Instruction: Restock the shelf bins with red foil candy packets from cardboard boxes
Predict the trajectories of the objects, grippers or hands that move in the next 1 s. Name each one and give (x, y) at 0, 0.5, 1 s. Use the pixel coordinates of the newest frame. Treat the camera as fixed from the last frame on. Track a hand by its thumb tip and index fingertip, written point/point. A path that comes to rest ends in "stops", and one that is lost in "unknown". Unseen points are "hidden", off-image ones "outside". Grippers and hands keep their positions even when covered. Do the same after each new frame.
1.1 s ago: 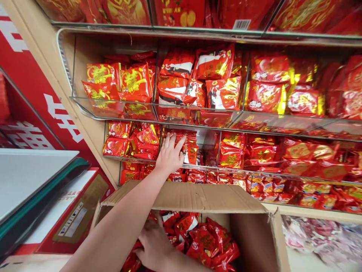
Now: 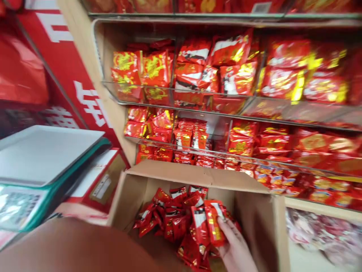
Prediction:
bunch of red foil candy packets: (210, 223) (201, 221) (201, 215)
right hand: (219, 220)/(220, 215) (214, 221)/(211, 209) (223, 217)/(222, 208)

